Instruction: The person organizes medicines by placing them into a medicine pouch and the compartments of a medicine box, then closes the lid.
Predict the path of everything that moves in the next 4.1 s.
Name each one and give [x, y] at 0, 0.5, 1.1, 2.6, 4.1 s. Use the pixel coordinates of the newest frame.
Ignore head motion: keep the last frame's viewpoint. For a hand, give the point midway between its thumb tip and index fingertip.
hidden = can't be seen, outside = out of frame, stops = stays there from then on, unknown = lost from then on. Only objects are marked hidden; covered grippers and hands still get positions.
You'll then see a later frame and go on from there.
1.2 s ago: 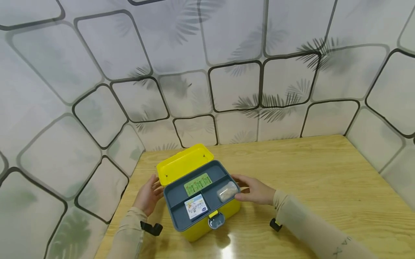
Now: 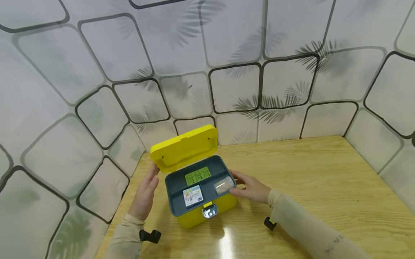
yellow medicine box with hinged lid: [198, 186] [200, 180] [200, 179] [198, 178] [196, 176]
left hand: [157, 166] [162, 172] [171, 183] [184, 184] [185, 183]
right hand: [228, 179] [227, 168] [225, 170] [211, 181] [207, 180]

